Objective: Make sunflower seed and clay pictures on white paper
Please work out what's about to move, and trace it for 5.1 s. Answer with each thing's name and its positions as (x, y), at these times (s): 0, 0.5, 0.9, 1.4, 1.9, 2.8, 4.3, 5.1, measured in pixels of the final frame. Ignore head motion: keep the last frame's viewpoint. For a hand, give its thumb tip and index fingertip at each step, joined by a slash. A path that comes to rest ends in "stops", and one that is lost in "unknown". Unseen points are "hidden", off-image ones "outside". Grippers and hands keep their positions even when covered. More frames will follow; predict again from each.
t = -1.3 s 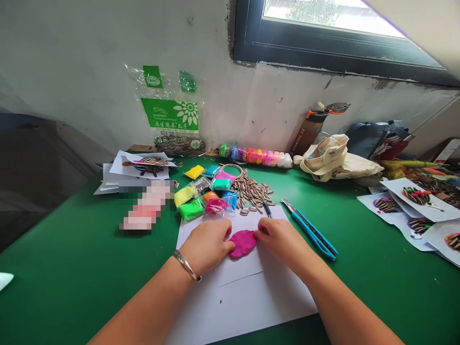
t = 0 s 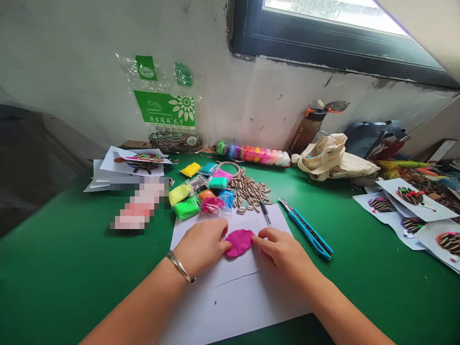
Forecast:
right hand: (267, 246)/(250, 242) (267, 249)/(248, 244) (269, 248)/(251, 246) (271, 249)/(251, 244) (269, 254)/(247, 246) (266, 256)/(245, 249) (255, 265)/(235, 256) (257, 265)/(238, 259)

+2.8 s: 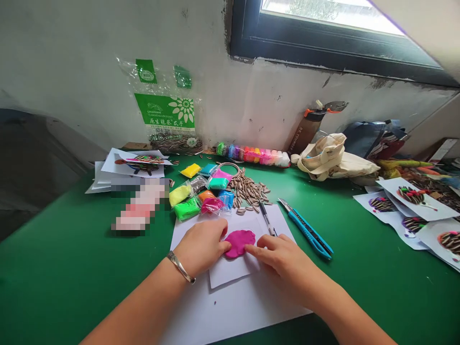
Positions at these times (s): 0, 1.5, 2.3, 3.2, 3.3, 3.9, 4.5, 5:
left hand: (226, 242)/(223, 241) (227, 243)/(224, 240) (229, 249)/(223, 242) (222, 233)/(224, 240) stops
right hand: (266, 256)/(245, 249) (255, 266)/(235, 257) (256, 265)/(238, 259) (246, 273)/(228, 262) (246, 273)/(227, 261) (242, 270)/(223, 257) (243, 267)/(222, 251) (244, 264)/(224, 248)

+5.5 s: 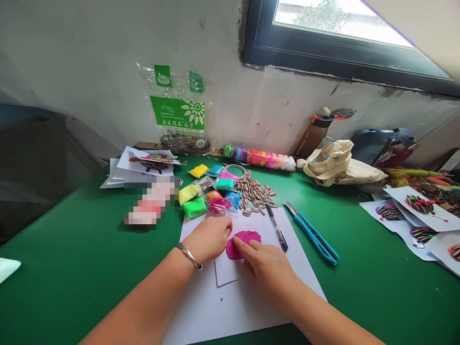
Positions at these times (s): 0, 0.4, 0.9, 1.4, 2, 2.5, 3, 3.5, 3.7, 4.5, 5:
right hand: (251, 260)/(234, 240) (252, 258)/(236, 236) (242, 254)/(239, 234) (251, 252)/(247, 235) (250, 251)/(247, 233) (247, 252)/(244, 233) (253, 255)/(252, 233) (257, 253)/(253, 234) (257, 251)/(253, 234) (254, 250)/(251, 230) (257, 246)/(254, 227)

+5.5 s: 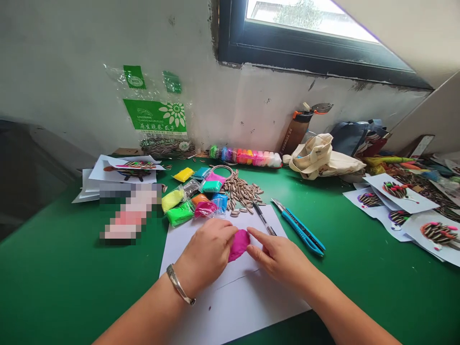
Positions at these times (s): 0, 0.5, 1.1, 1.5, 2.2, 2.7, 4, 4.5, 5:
left hand: (232, 235)/(237, 239) (243, 245)/(242, 240) (243, 248)/(243, 238) (241, 253)/(242, 237) (240, 254)/(243, 234) (240, 255)/(241, 233) (239, 254)/(243, 234) (229, 241)/(234, 242) (211, 235)/(227, 239)
right hand: (249, 246)/(245, 231) (251, 253)/(245, 237) (251, 253)/(246, 230) (253, 257)/(248, 235) (255, 257)/(247, 239) (255, 257)/(247, 238) (258, 259)/(247, 244) (250, 274)/(234, 253) (243, 276)/(232, 248)

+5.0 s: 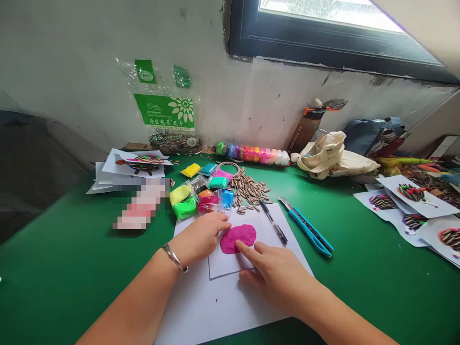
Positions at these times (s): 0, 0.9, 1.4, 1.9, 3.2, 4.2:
right hand: (248, 272)/(237, 244) (230, 261)/(225, 238) (229, 258)/(226, 237) (238, 245)/(235, 228) (251, 241)/(253, 238) (249, 242)/(248, 236)

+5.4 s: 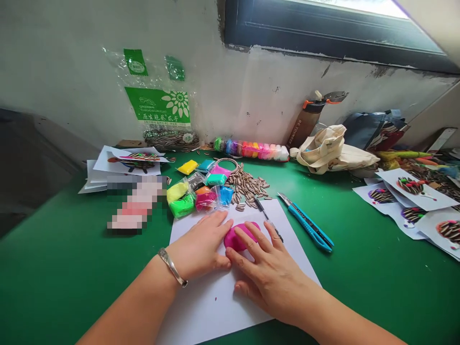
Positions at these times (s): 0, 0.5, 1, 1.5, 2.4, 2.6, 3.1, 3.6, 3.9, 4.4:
left hand: (228, 264)/(236, 225) (227, 264)/(237, 229) (228, 263)/(238, 234) (227, 263)/(236, 230) (233, 265)/(238, 224) (231, 263)/(236, 226) (229, 266)/(236, 225) (229, 266)/(235, 222) stops
right hand: (239, 283)/(227, 253) (236, 284)/(225, 249) (230, 276)/(224, 238) (232, 270)/(226, 235) (233, 259)/(230, 227) (233, 256)/(232, 227) (239, 249)/(235, 223) (248, 241)/(247, 214) (242, 253)/(238, 224) (244, 249)/(246, 222)

